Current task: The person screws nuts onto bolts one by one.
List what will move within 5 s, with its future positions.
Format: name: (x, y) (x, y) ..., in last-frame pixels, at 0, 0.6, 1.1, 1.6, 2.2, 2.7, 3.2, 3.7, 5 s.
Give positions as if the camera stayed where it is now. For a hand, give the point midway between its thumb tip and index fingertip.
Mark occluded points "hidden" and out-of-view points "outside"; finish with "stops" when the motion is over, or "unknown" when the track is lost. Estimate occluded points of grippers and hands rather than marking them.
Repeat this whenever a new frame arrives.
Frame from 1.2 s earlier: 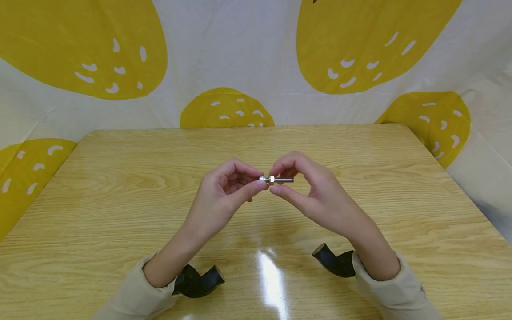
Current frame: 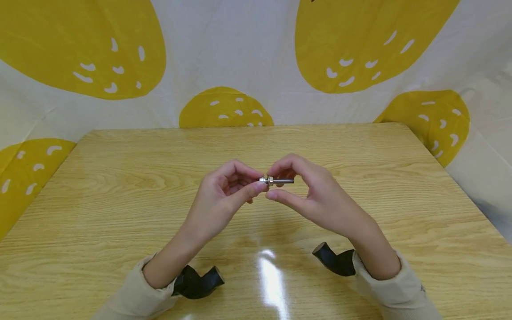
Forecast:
long silver bolt: (277, 180) (278, 182) (278, 182) (278, 182) (277, 183) (266, 184) (265, 184) (277, 183) (227, 166)
silver hex nut: (270, 180) (271, 182) (270, 182) (270, 181) (269, 183) (270, 185) (269, 186) (267, 183) (222, 166)
left hand: (261, 184) (262, 185) (262, 186) (262, 187) (262, 187) (262, 187) (262, 188) (260, 186) (218, 165)

